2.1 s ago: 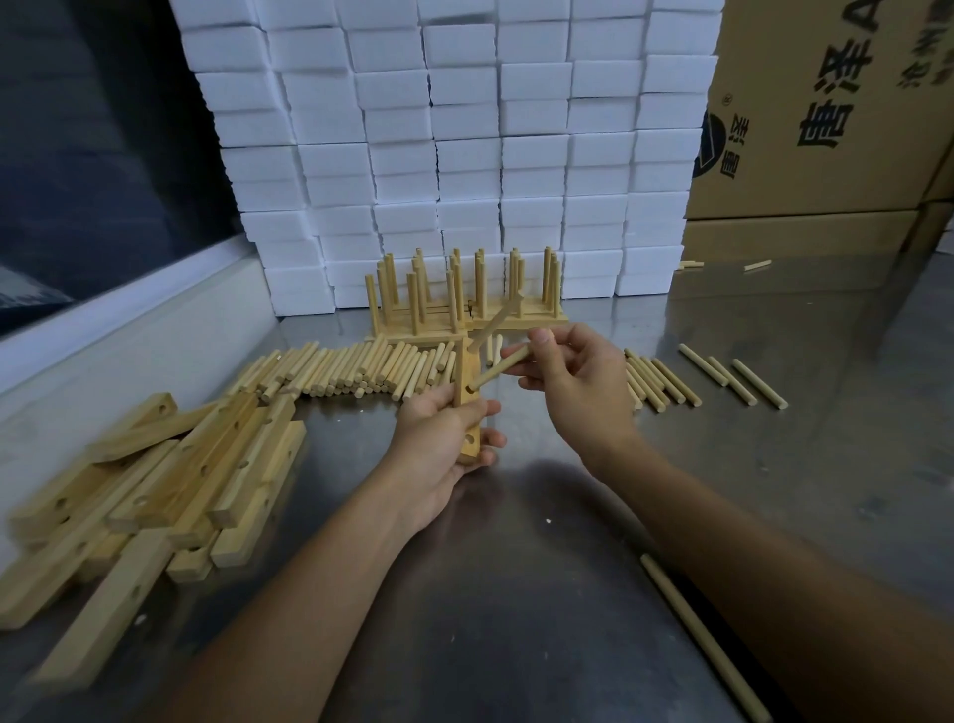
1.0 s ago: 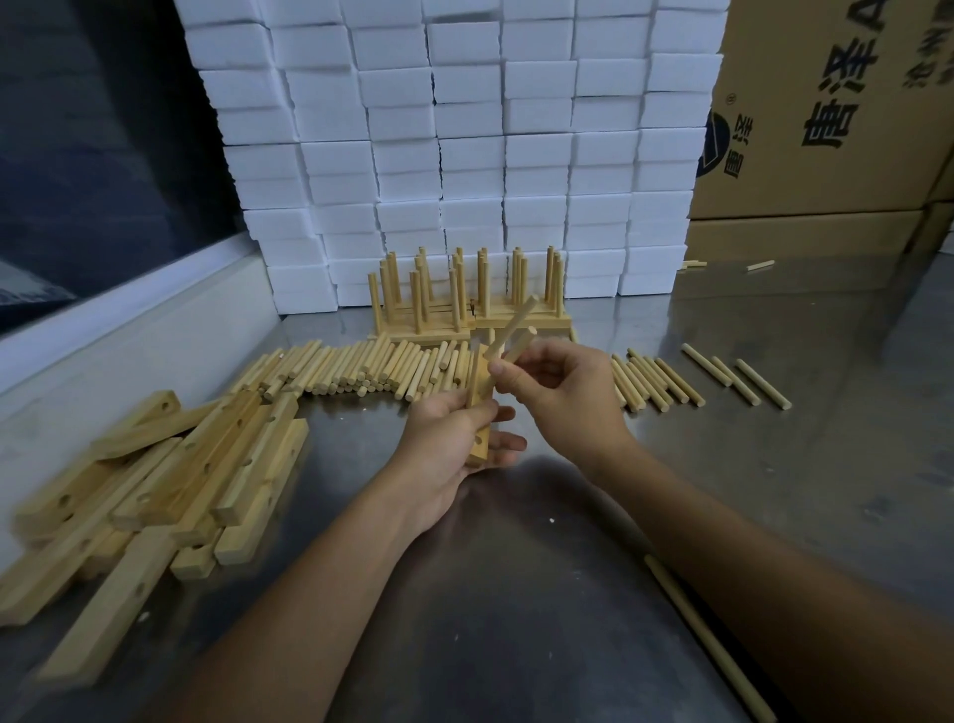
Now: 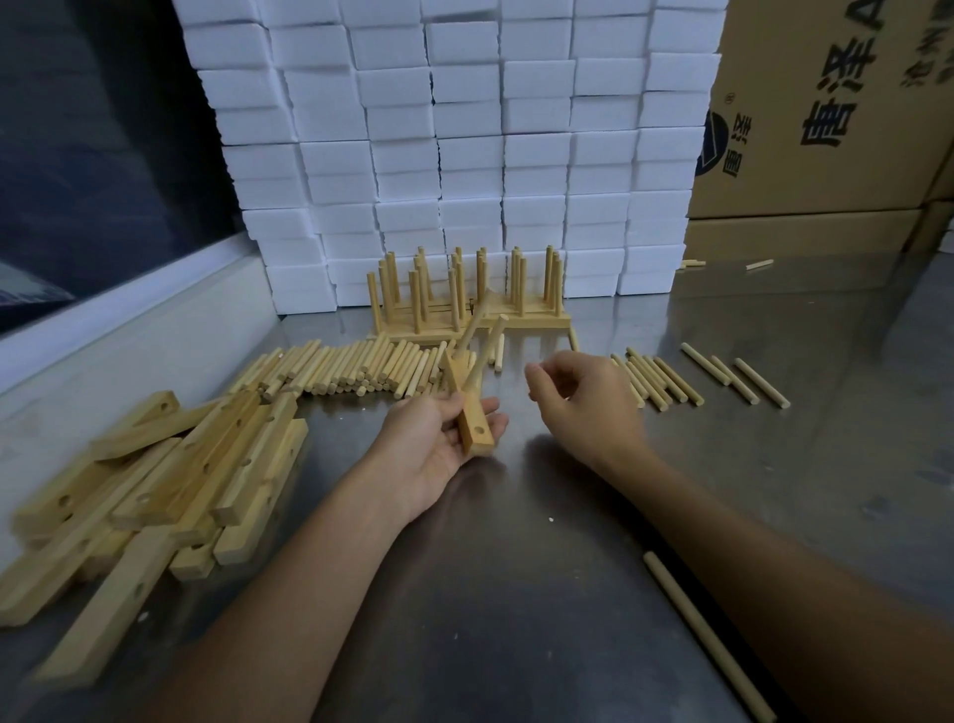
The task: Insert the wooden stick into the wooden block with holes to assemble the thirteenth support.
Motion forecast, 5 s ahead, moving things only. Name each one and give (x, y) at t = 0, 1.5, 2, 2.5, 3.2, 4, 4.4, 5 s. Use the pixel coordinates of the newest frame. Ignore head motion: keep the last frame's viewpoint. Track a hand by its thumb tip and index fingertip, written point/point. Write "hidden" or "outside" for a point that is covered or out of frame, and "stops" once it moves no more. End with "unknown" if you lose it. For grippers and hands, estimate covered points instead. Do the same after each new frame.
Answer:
wooden block with holes and one fitted peg: (467, 402) (457, 399) (453, 395) (452, 396) (449, 396) (430, 385) (473, 370) (532, 320)
short round wooden stick: (486, 350) (472, 343) (463, 340) (457, 345) (460, 345) (452, 342) (489, 326) (543, 284)
short round wooden stick: hidden (533, 380) (543, 377) (504, 379) (484, 375) (491, 370) (543, 343) (585, 289)
left hand: (462, 399)/(478, 397) (453, 394)/(474, 392) (449, 392)/(469, 389) (447, 393)/(470, 384) (449, 394)/(468, 383) (446, 394)/(460, 384) (470, 398)/(459, 382) (557, 364)/(547, 341)
right hand: (530, 365)/(529, 381) (519, 367)/(520, 391) (529, 372)/(526, 352) (493, 373)/(484, 396) (460, 391)/(478, 403) (457, 417)/(473, 410) (513, 382)/(513, 375) (567, 321)/(572, 319)

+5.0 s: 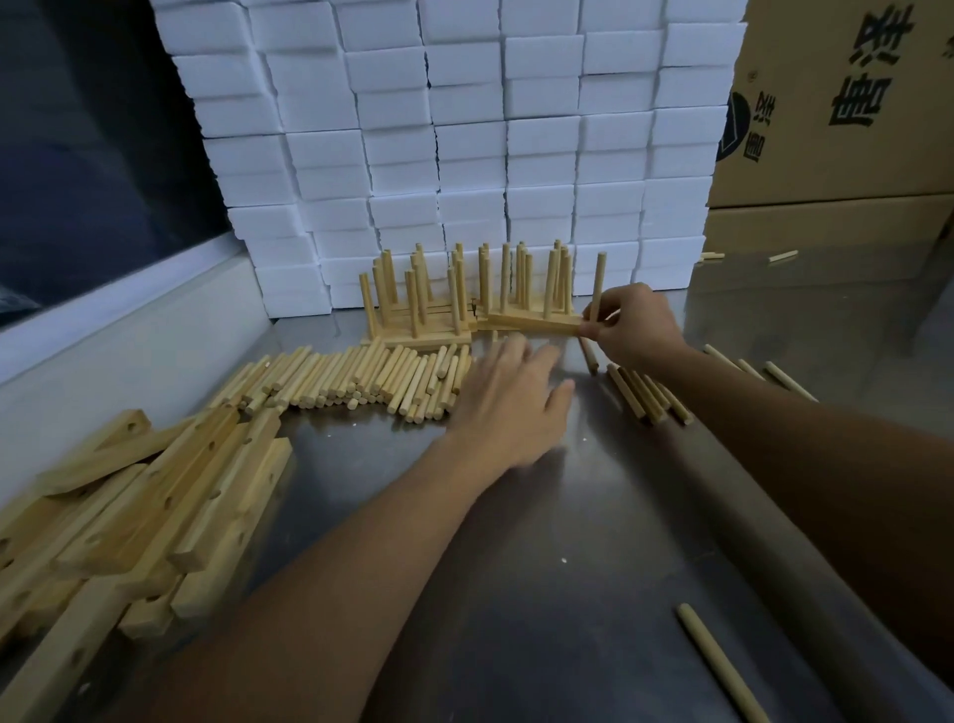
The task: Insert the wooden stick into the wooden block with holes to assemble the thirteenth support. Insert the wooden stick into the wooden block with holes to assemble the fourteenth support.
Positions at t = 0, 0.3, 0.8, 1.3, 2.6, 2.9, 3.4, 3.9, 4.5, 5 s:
short round wooden stick: (552, 283) (534, 290) (563, 282) (529, 303) (531, 293) stops
short round wooden stick: (598, 288) (583, 288) (609, 280) (576, 300) (575, 291) stops
wooden block with three holes: (230, 487) (230, 487) (230, 487) (230, 487) (230, 487) (230, 487) (230, 487) (251, 492) (332, 428) (425, 399)
left hand: (567, 373)/(556, 347) (581, 355)/(567, 345) (589, 370)/(580, 367) (582, 368)/(574, 370) (556, 394)/(550, 397) (525, 416)/(520, 430) (382, 406)/(374, 404) (319, 433)/(308, 402) (376, 395)/(355, 346) (447, 375)/(439, 345)
right hand: (578, 323)/(584, 320) (571, 319)/(575, 314) (596, 312)/(597, 305) (566, 328)/(568, 324) (595, 304)/(587, 311) (572, 339)/(564, 341) (589, 356)/(582, 362) (594, 358)/(588, 360) stops

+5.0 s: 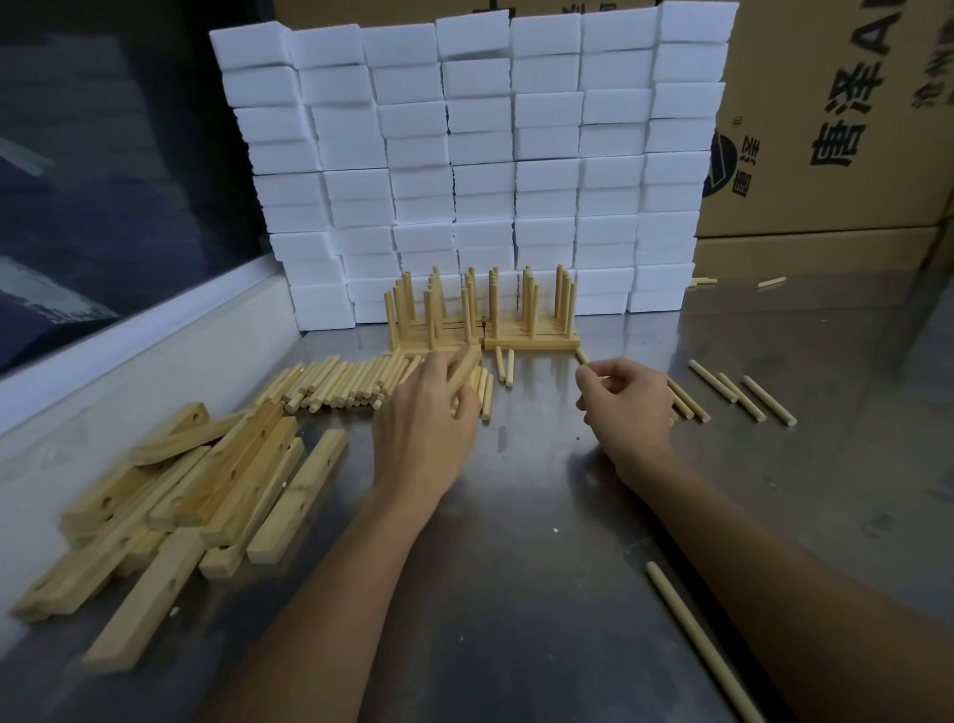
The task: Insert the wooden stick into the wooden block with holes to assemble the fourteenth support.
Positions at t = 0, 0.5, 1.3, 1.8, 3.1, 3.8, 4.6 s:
wooden block with three holes: (444, 394) (434, 424) (428, 408) (432, 406) (472, 384) (474, 393) (491, 393)
short round wooden stick: (487, 397) (487, 397) (487, 397) (508, 413) (543, 373) (526, 385) (539, 386)
left hand: (461, 377)/(454, 352) (440, 397)/(449, 382) (432, 380)/(442, 375) (439, 384)/(445, 377) (485, 384)/(492, 386) (482, 397)/(469, 390) (495, 401)/(481, 415)
right hand: (586, 366)/(584, 367) (578, 370)/(572, 375) (483, 431)/(481, 396) (508, 417)/(530, 426) (540, 374)/(533, 375) (526, 389)/(515, 370) (541, 376)/(523, 390)

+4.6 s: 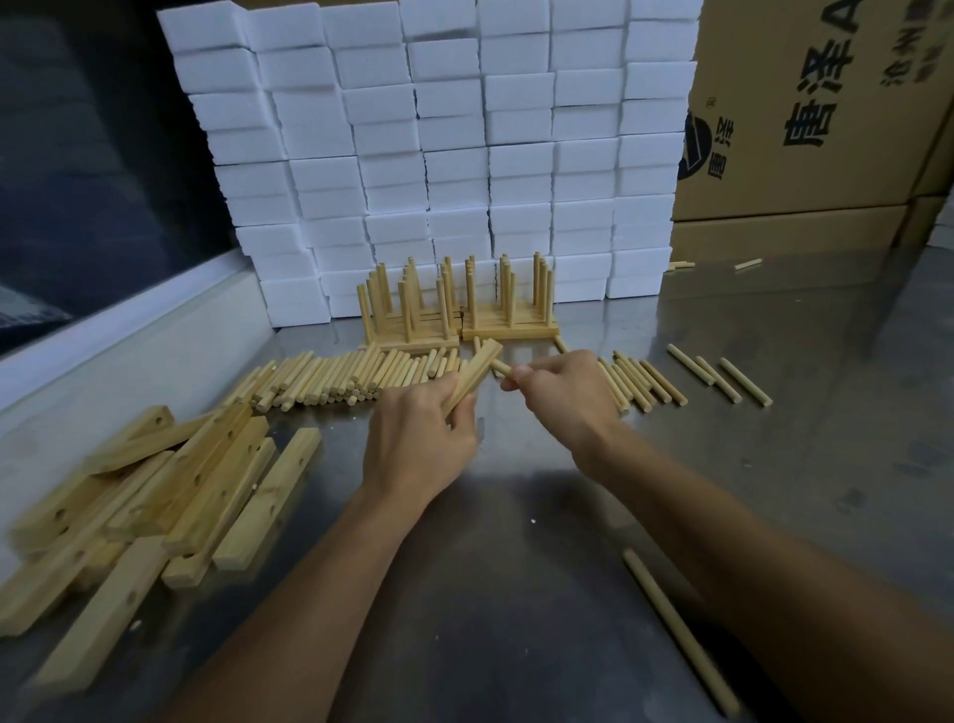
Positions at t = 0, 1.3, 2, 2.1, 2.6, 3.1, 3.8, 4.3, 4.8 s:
wooden block with three holes: (464, 385) (472, 397) (425, 374) (428, 385) (425, 396) (422, 391) (427, 388) (428, 385) (427, 379)
short round wooden stick: (516, 376) (521, 390) (453, 307) (453, 318) (444, 316) (447, 316) (446, 314) (460, 318) (458, 312)
short round wooden stick: (477, 355) (477, 355) (477, 355) (477, 355) (477, 355) (486, 367) (501, 385) (494, 382) (488, 392)
short round wooden stick: (489, 357) (489, 357) (489, 357) (489, 357) (489, 357) (494, 366) (502, 381) stops
left hand: (470, 392)/(456, 408) (476, 406)/(463, 424) (425, 385)/(431, 374) (434, 405)/(437, 386) (435, 401)/(429, 380) (438, 403)/(426, 379) (435, 399)/(436, 383) (444, 387)/(449, 383) (452, 383)/(449, 382)
right hand: (517, 365)/(498, 380) (521, 371)/(505, 403) (535, 369)/(542, 407) (541, 375)/(549, 404) (491, 393)/(493, 380) (467, 357)/(479, 365) (520, 385)/(522, 391) (516, 382)/(524, 383) (509, 400)/(511, 398)

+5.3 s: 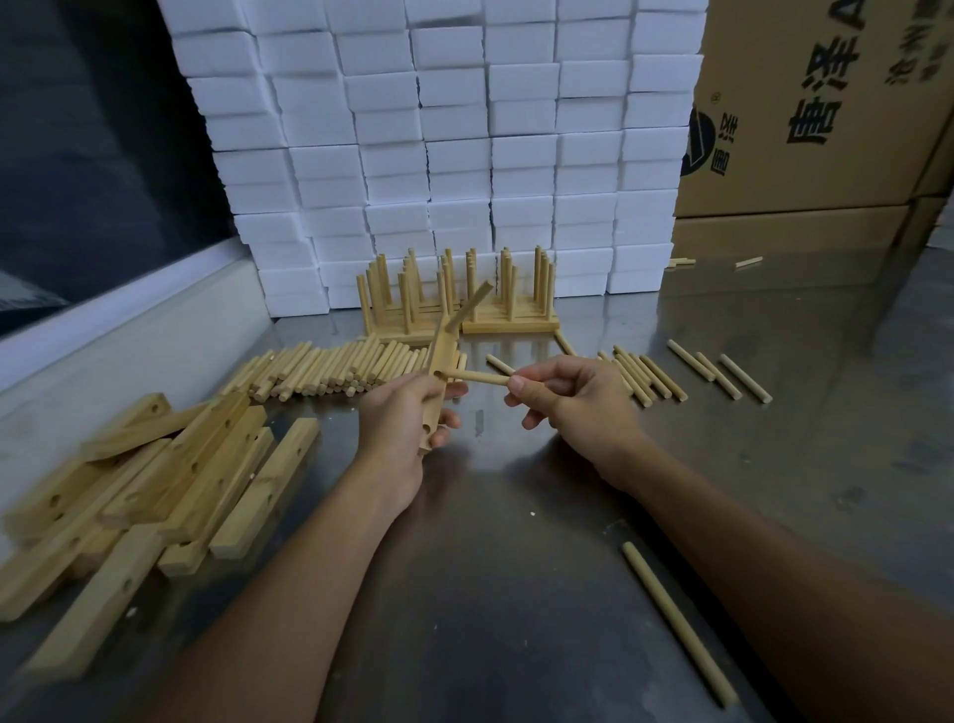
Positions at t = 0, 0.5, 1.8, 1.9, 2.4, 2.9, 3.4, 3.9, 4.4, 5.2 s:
wooden block with three holes: (438, 379) (440, 371) (449, 379) (446, 376) (471, 378) (436, 377) (432, 376) (433, 376) (434, 376) (443, 371)
short round wooden stick: (470, 306) (494, 316) (512, 339) (509, 334) (519, 316) (447, 304) (438, 300) (438, 300) (438, 301) (442, 293)
short round wooden stick: (487, 379) (487, 373) (496, 388) (494, 384) (522, 361) (464, 330) (450, 330) (450, 328) (451, 329) (453, 318)
short round wooden stick: (505, 368) (505, 368) (505, 368) (505, 368) (505, 368) (505, 368) (511, 393) (522, 358) (530, 345) (545, 346)
left hand: (440, 388)/(454, 380) (446, 387)/(458, 369) (453, 386)/(456, 356) (452, 384)/(461, 367) (469, 387)/(478, 374) (433, 385)/(445, 375) (428, 387)/(447, 375) (428, 386)/(447, 376) (429, 387)/(445, 375) (438, 377)/(459, 366)
right hand: (514, 384)/(513, 382) (499, 371)/(506, 371) (513, 374)/(513, 400) (512, 372)/(510, 394) (532, 344)/(528, 352) (509, 394)/(520, 377) (521, 393)/(541, 402) (521, 378)/(526, 376) (523, 385)/(529, 366) (548, 330)/(522, 346)

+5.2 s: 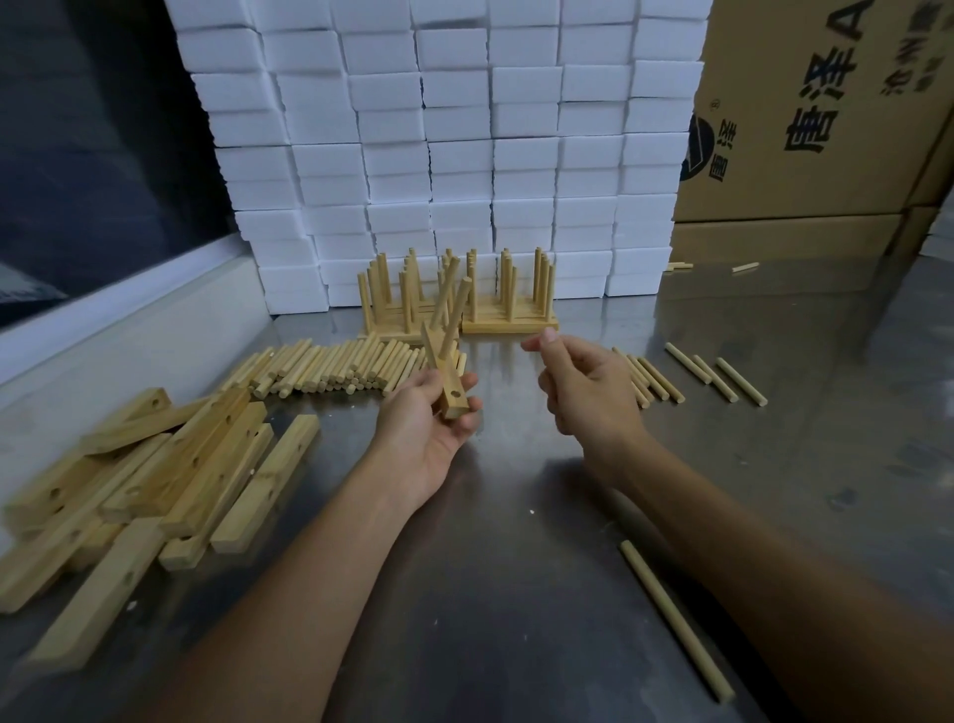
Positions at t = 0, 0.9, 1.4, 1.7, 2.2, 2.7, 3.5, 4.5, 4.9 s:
wooden block with three holes: (444, 370) (438, 374) (457, 374) (457, 373) (462, 374) (462, 371) (471, 369) (530, 321) (508, 327)
short round wooden stick: (444, 292) (469, 304) (507, 317) (511, 330) (514, 330) (513, 324) (454, 301) (493, 299) (475, 323)
short round wooden stick: (455, 318) (471, 340) (505, 362) (509, 371) (516, 377) (510, 372) (506, 323) (536, 296) (520, 321)
short round wooden stick: (549, 346) (469, 419) (484, 421) (491, 425) (495, 428) (497, 427) (557, 343) (576, 288) (556, 312)
left hand: (439, 376)/(460, 365) (429, 365)/(463, 372) (446, 365)/(477, 376) (449, 367)/(468, 375) (451, 368)/(473, 381) (456, 367)/(475, 379) (470, 378)/(474, 386) (482, 392)/(484, 398) (482, 389)/(486, 398)
right hand: (550, 331)/(523, 346) (461, 415)/(450, 417) (469, 409)/(466, 426) (475, 407)/(463, 430) (480, 419)/(496, 453) (479, 418)/(489, 442) (518, 384)/(520, 389) (566, 320)/(571, 314) (544, 332)/(546, 317)

